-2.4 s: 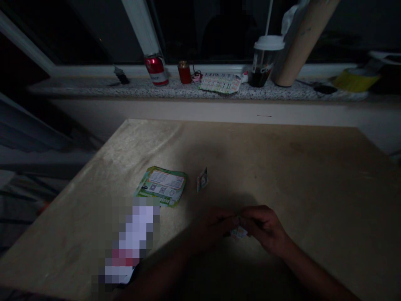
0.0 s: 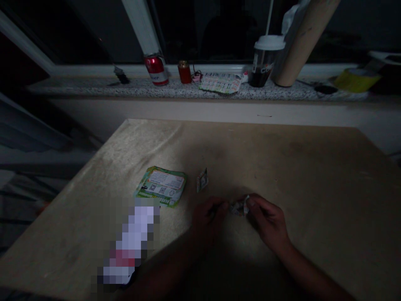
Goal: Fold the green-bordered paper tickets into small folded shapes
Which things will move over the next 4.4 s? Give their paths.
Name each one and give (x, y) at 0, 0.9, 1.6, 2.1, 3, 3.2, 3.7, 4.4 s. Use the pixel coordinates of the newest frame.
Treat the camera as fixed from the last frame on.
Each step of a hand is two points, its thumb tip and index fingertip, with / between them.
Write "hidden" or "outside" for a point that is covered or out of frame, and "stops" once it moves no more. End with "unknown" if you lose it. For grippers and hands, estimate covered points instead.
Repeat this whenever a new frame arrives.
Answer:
small folded paper ticket: (239, 207) (247, 214) (235, 204) (235, 209) (242, 223) (243, 225) (241, 224) (237, 214)
left hand: (225, 205)/(228, 207) (244, 228)/(240, 222) (236, 205)/(233, 208) (237, 210)/(232, 212) (250, 225)/(238, 217) (251, 227)/(238, 219) (246, 225)/(234, 222) (239, 211)/(230, 213)
right hand: (248, 201)/(243, 212) (254, 202)/(249, 204) (240, 209)/(240, 216) (239, 213)/(239, 217) (246, 216)/(248, 225) (245, 216)/(251, 226) (246, 215)/(250, 229) (239, 219)/(246, 235)

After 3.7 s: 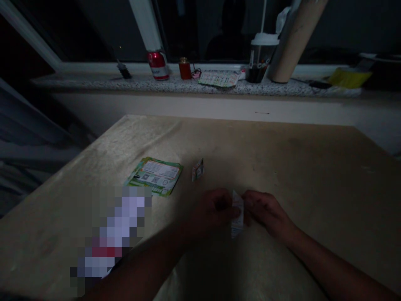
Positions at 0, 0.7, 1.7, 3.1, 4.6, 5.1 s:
small folded paper ticket: (237, 213) (232, 202) (228, 201) (241, 198) (238, 197) (234, 201)
left hand: (242, 213)/(230, 212) (234, 199)/(225, 202) (237, 200)/(231, 203) (241, 210)/(239, 204) (238, 207)/(238, 203) (232, 208)/(235, 199)
right hand: (242, 202)/(246, 219) (235, 207)/(242, 227) (236, 208)/(245, 227) (243, 205)/(248, 215) (242, 202)/(244, 212) (241, 205)/(240, 206)

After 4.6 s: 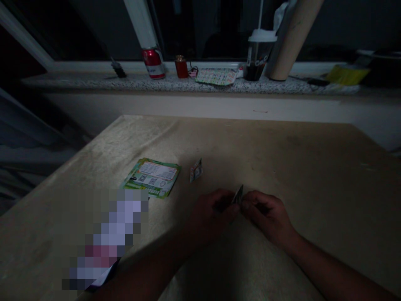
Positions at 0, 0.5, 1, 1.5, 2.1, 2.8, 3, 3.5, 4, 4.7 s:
small folded paper ticket: (238, 197) (234, 202) (233, 202) (234, 203) (229, 203) (195, 164) (196, 164) (198, 166) (200, 169) (203, 167)
left hand: (238, 208)/(238, 203) (231, 208)/(234, 200) (231, 202)/(235, 205) (233, 207)/(233, 207) (233, 203)/(231, 204) (186, 163)/(191, 168) (178, 161)/(180, 161) (185, 166)/(187, 166) (196, 181)/(202, 175) (200, 180)/(200, 178)
right hand: (242, 203)/(244, 213) (241, 205)/(240, 207) (240, 201)/(238, 207) (240, 201)/(242, 209) (235, 211)/(229, 202) (199, 168)/(199, 174) (200, 166)/(200, 170) (196, 171)/(198, 168) (196, 173)/(196, 165) (201, 172)/(202, 165)

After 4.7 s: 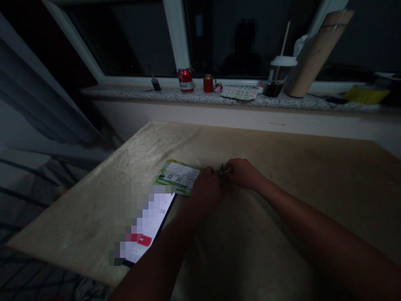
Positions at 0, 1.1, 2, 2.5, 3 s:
flat green-bordered paper ticket: (179, 177) (189, 173) (190, 177) (260, 195) (276, 199)
left hand: (221, 182)/(220, 180) (190, 171)/(189, 166) (195, 177)/(193, 174) (242, 189)/(241, 185) (257, 186)/(257, 186)
right hand: (222, 175)/(222, 169) (195, 193)/(192, 192) (203, 191)/(201, 191) (276, 182)/(274, 190) (307, 189)/(287, 190)

